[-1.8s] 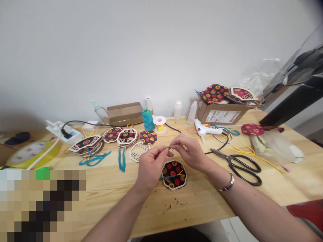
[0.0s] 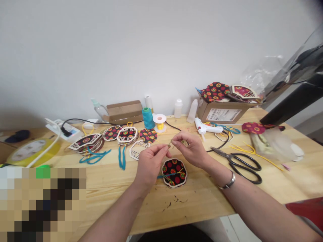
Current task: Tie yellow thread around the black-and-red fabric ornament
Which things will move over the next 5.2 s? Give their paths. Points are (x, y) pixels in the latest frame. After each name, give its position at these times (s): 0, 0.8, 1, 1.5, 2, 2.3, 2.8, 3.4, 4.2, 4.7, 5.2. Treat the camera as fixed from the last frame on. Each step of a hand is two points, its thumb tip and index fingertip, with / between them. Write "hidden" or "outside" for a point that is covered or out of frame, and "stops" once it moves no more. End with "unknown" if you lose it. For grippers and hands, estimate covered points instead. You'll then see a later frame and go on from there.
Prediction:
olive-green thread bundle: (169, 146) (169, 147) (170, 147) (173, 147) (172, 153) (170, 148) stops
left hand: (168, 147)/(170, 152) (171, 148)/(173, 153) (171, 149)/(173, 156) (173, 150)/(175, 152) (172, 151)/(175, 155) (162, 144)/(160, 136) (173, 149)/(176, 143) (172, 149)/(174, 154) (173, 151)/(174, 156) (171, 148)/(175, 150) (171, 147)/(176, 150)
right hand: (174, 141)/(174, 145) (170, 146)/(170, 148) (172, 144)/(173, 148) (183, 128)/(185, 135) (187, 124)/(188, 131) (179, 136)/(181, 140) (172, 143)/(176, 149) (173, 141)/(176, 145) (173, 139)/(177, 144) (173, 140)/(177, 143) (172, 143)/(174, 146)

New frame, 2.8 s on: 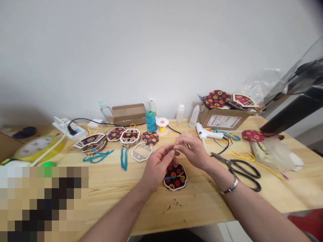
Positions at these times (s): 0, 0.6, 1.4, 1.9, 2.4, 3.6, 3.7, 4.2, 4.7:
left hand: (175, 152)/(178, 147) (174, 152)/(175, 157) (175, 154)/(175, 159) (173, 151)/(177, 153) (173, 150)/(178, 153) (173, 150)/(174, 152) (173, 150)/(174, 152) (173, 151)/(176, 154) (170, 149)/(172, 151)

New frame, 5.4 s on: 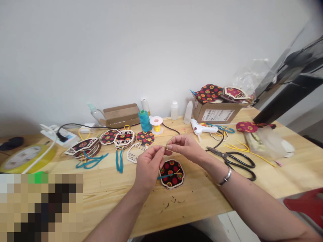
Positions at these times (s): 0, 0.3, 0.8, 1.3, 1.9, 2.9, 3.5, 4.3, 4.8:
left hand: (164, 147)/(168, 150) (166, 148)/(168, 150) (167, 149)/(168, 150) (167, 149)/(168, 151) (166, 148)/(168, 155) (169, 149)/(171, 154) (171, 152)/(169, 161) (165, 148)/(169, 151) (166, 148)/(169, 150)
right hand: (167, 147)/(168, 149) (167, 147)/(168, 148) (166, 149)/(168, 149) (167, 149)/(168, 150) (166, 149)/(167, 149) (168, 143)/(171, 145) (167, 143)/(172, 148) (170, 138)/(169, 149) (168, 145)/(170, 147)

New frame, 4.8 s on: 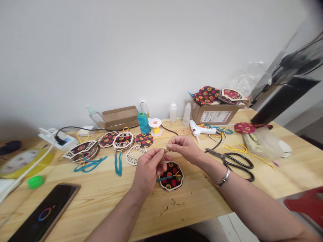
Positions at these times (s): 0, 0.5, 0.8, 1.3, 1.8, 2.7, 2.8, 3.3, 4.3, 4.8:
left hand: (165, 150)/(168, 152) (165, 150)/(167, 153) (164, 150)/(166, 152) (166, 150)/(166, 152) (165, 150)/(166, 156) (167, 153)/(169, 161) (168, 153)/(170, 163) (171, 157)/(174, 167) (166, 150)/(167, 155) (166, 150)/(166, 154)
right hand: (166, 147)/(169, 149) (165, 149)/(167, 151) (165, 151)/(167, 151) (165, 151)/(168, 152) (165, 151)/(167, 151) (168, 144)/(171, 147) (168, 144)/(172, 147) (173, 137)/(177, 141) (171, 139)/(175, 143) (166, 151)/(168, 157)

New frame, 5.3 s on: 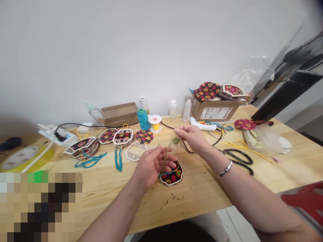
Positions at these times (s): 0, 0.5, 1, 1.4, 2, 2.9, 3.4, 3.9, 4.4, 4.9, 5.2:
left hand: (163, 145)/(172, 150) (168, 151)/(175, 156) (169, 154)/(176, 155) (170, 155)/(175, 156) (168, 153)/(174, 156) (167, 152)/(174, 155) (171, 153)/(174, 158) (170, 153)/(172, 159) (168, 152)/(171, 158) (176, 154)/(174, 147) (170, 148)/(175, 155)
right hand: (174, 129)/(179, 136) (179, 124)/(183, 131) (179, 124)/(183, 132) (179, 124)/(182, 131) (169, 147)/(161, 147) (171, 146)/(170, 150) (172, 144)/(171, 148) (172, 141)/(173, 144) (172, 141)/(173, 144) (170, 145)/(169, 150) (171, 145)/(169, 151)

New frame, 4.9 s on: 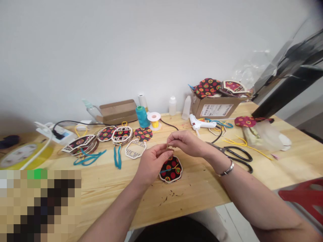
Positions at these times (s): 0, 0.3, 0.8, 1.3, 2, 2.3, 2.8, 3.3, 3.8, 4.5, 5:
olive-green thread bundle: (168, 148) (167, 149) (166, 148) (164, 147) (165, 141) (165, 141) (171, 188) (153, 186) (151, 187) (151, 182) (150, 177)
left hand: (175, 152)/(173, 145) (169, 146)/(174, 152) (167, 146)/(169, 152) (164, 144)/(166, 149) (161, 143)/(163, 147) (161, 143)/(163, 147) (152, 139)/(158, 135) (164, 144)/(168, 153) (169, 148)/(171, 154) (167, 150)/(166, 157) (164, 147)/(165, 150)
right hand: (170, 142)/(168, 147) (170, 143)/(168, 148) (169, 143)/(168, 148) (169, 145)/(166, 148) (178, 130)/(179, 134) (181, 128)/(182, 131) (169, 179)/(171, 184) (165, 153)/(164, 161) (168, 153)/(167, 159) (169, 146)/(166, 150) (174, 131)/(173, 135)

